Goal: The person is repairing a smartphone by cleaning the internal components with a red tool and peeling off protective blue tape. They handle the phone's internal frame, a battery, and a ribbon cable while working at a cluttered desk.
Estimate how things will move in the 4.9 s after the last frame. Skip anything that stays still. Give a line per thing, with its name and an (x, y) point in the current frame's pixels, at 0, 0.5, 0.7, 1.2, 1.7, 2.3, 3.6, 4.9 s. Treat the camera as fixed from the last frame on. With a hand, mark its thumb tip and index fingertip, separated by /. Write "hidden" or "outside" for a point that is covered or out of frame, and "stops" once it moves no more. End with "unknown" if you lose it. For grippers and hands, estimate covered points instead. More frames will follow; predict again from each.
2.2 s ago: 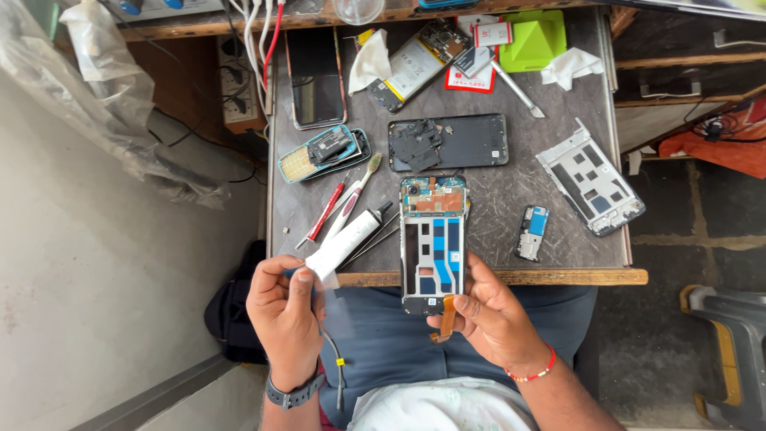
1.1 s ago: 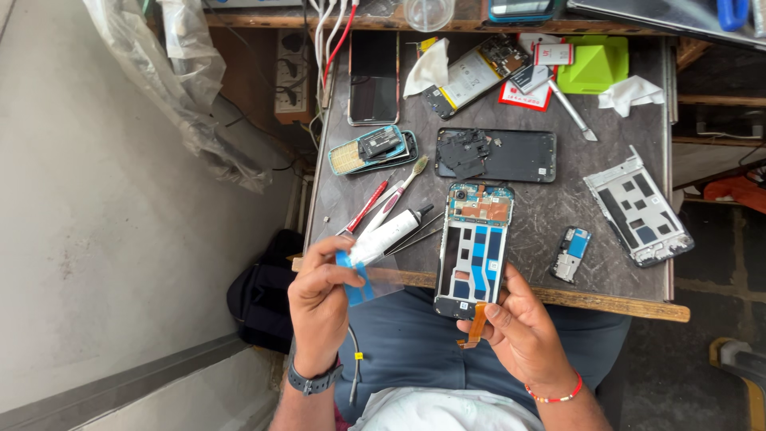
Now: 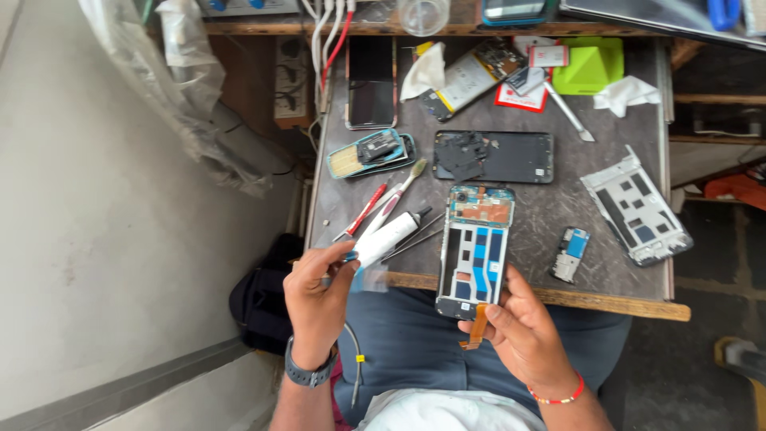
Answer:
opened smartphone with orange ribbon cable: (475, 253) (471, 253) (472, 253) (467, 259) (457, 268) (455, 271) (448, 270) (464, 256)
clear plastic film with blue tape: (369, 277) (368, 283) (366, 287) (331, 249) (345, 257) stops
wavy blue protective tape strip: (479, 262) (476, 263) (477, 264) (472, 269) (463, 282) (459, 285) (454, 282) (352, 289)
left hand: (354, 264)/(350, 242) (354, 263)/(350, 254) (355, 262)/(352, 256) (339, 247)/(327, 223) (456, 271)/(457, 251) (453, 272)/(458, 251) (448, 264)/(450, 251) (420, 320)/(429, 296)
right hand: (491, 305)/(485, 256) (487, 305)/(483, 256) (489, 305)/(483, 257) (486, 314)/(481, 262) (474, 327)/(471, 278) (470, 326)/(468, 275) (468, 326)/(465, 275) (487, 317)/(478, 260)

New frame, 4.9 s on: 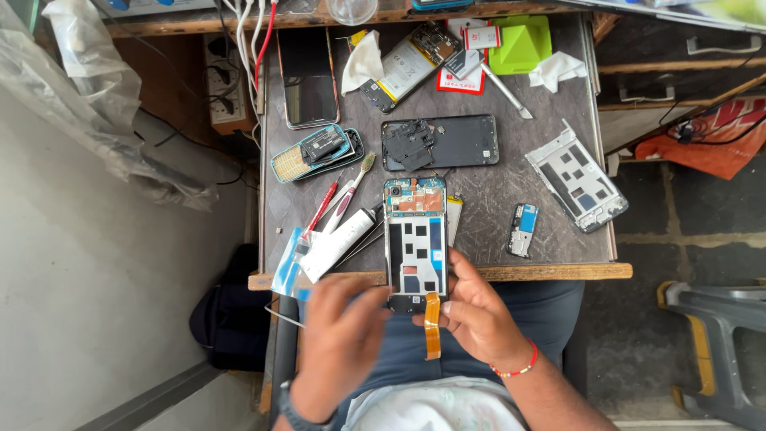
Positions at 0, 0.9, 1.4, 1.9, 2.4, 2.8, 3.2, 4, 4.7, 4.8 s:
opened smartphone with orange ribbon cable: (416, 244) (412, 254) (410, 258) (418, 252) (406, 264) (401, 270) (402, 271) (398, 281) stops
left hand: (379, 316)/(384, 291) (418, 300)/(406, 298) (428, 321)/(432, 305) (414, 324)/(425, 303) (403, 287)/(395, 266) (397, 275)/(392, 261) (394, 276)/(397, 267) (389, 262)/(368, 230) (390, 267)/(357, 228) (390, 271)/(362, 241)
right hand: (445, 303)/(431, 246) (448, 313)/(434, 259) (443, 313)/(428, 259) (439, 297)/(429, 251) (429, 303)/(422, 266) (424, 300)/(417, 276) (422, 299)/(416, 278) (414, 312)/(411, 294) stops

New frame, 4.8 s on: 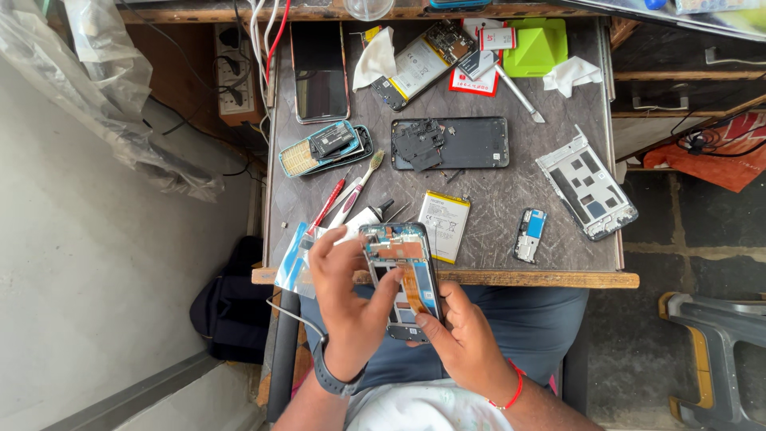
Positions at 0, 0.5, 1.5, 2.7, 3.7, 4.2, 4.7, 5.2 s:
opened smartphone with orange ribbon cable: (402, 281) (414, 262) (403, 283) (399, 288) (423, 268) (431, 276) (430, 284) (430, 284)
left hand: (396, 272)/(370, 240) (410, 304)/(409, 304) (395, 269)/(391, 256) (388, 273)/(386, 267) (413, 272)/(390, 239) (428, 280)/(401, 238) stops
right hand: (419, 317)/(415, 294) (425, 300)/(424, 272) (414, 331)/(421, 299) (415, 336)/(437, 277) (439, 296)/(442, 283) (437, 283)/(435, 274) (439, 285)/(436, 287) (444, 282)/(439, 285)

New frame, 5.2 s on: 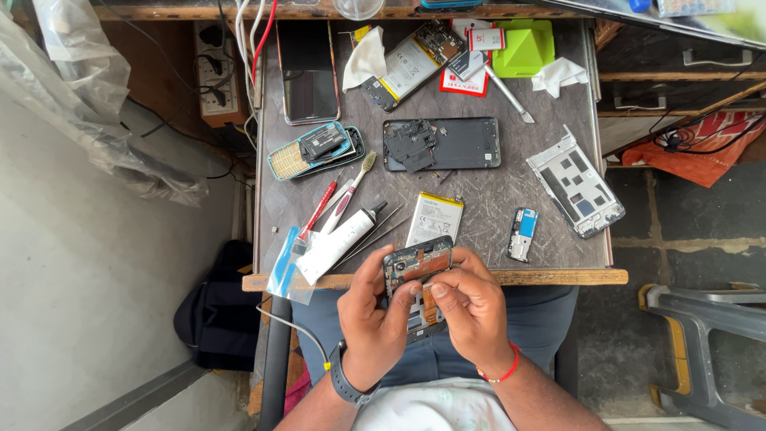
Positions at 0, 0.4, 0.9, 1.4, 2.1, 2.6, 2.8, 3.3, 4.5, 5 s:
opened smartphone with orange ribbon cable: (420, 289) (425, 288) (422, 289) (413, 301) (419, 306) (422, 306) (418, 303) (418, 297) (435, 282) (431, 287)
left hand: (414, 285)/(389, 247) (422, 290)/(399, 259) (422, 293)/(394, 271) (408, 302)/(388, 271) (416, 307)/(394, 272) (423, 304)/(398, 273) (421, 299)/(395, 270) (422, 294)/(392, 242) (440, 325)/(409, 256) (438, 313)/(410, 251)
right hand: (434, 286)/(429, 289) (439, 282)/(437, 292) (435, 288)/(434, 296) (438, 299)/(452, 257) (433, 303)/(432, 280) (435, 302)/(433, 295) (431, 296)/(430, 288) (441, 287)/(432, 272) (460, 270)/(453, 259) (456, 277)/(449, 266)

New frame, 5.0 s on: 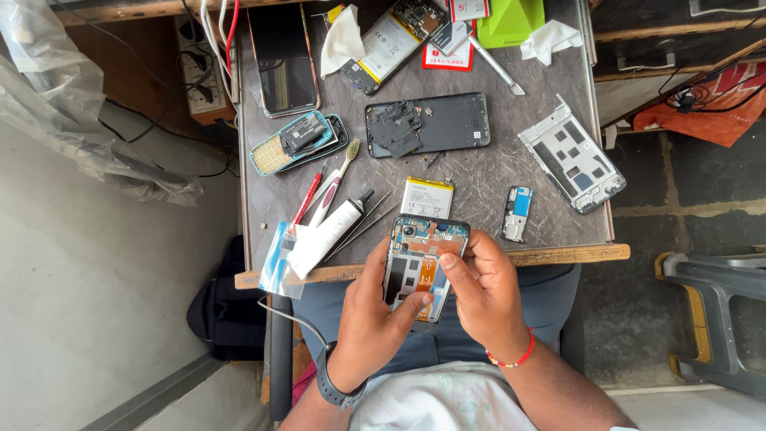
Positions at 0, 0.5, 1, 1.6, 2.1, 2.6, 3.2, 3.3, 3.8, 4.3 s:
opened smartphone with orange ribbon cable: (423, 271) (422, 268) (419, 271) (417, 275) (423, 275) (415, 281) (429, 300) (430, 300) (430, 309) (427, 336)
left hand: (431, 296)/(399, 235) (430, 280)/(407, 252) (426, 274)/(402, 274) (423, 269)/(419, 261) (424, 271)/(411, 263) (423, 262)/(398, 263) (411, 281)/(384, 238) (410, 282)/(387, 250) (419, 295)/(419, 265) (411, 304)/(407, 296)
right hand: (447, 259)/(441, 248) (445, 261)/(440, 253) (440, 264)/(436, 257) (438, 269)/(433, 260) (447, 252)/(438, 240) (435, 263)/(424, 255) (437, 299)/(435, 243) (436, 298)/(432, 248) (433, 311)/(433, 255) (429, 336)/(420, 287)

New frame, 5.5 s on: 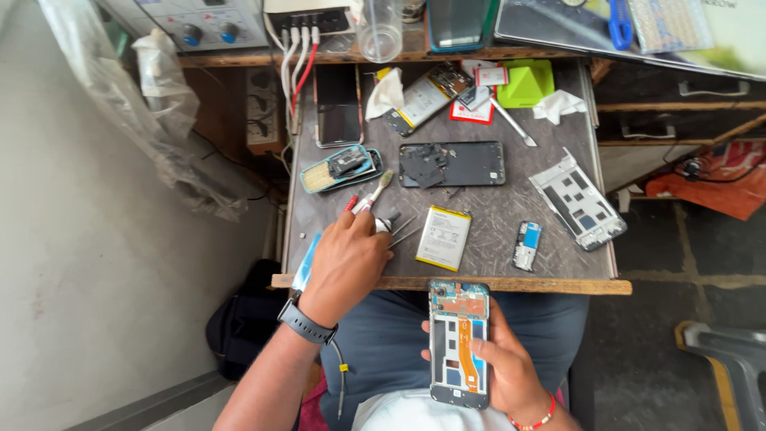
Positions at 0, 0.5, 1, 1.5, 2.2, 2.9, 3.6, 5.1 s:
opened smartphone with orange ribbon cable: (460, 342) (485, 331) (502, 317) (504, 314) (506, 308) (507, 305) (519, 306) (519, 309)
metal tweezers: (401, 231) (412, 232) (504, 336) (510, 335) (514, 332) (519, 330) (525, 371) (523, 348)
left hand: (387, 254)/(381, 248) (403, 262)/(395, 244) (486, 364)/(490, 338) (490, 364)/(495, 339) (502, 359)/(503, 325) (506, 364)/(523, 340) (514, 420)/(524, 387) (501, 372)/(524, 358)
right hand: (473, 340)/(460, 293) (534, 299)/(491, 265) (563, 303)/(521, 257) (568, 305)/(529, 258) (568, 301)/(531, 256) (579, 306)/(551, 255) (586, 331)/(573, 269) (576, 339)/(566, 283)

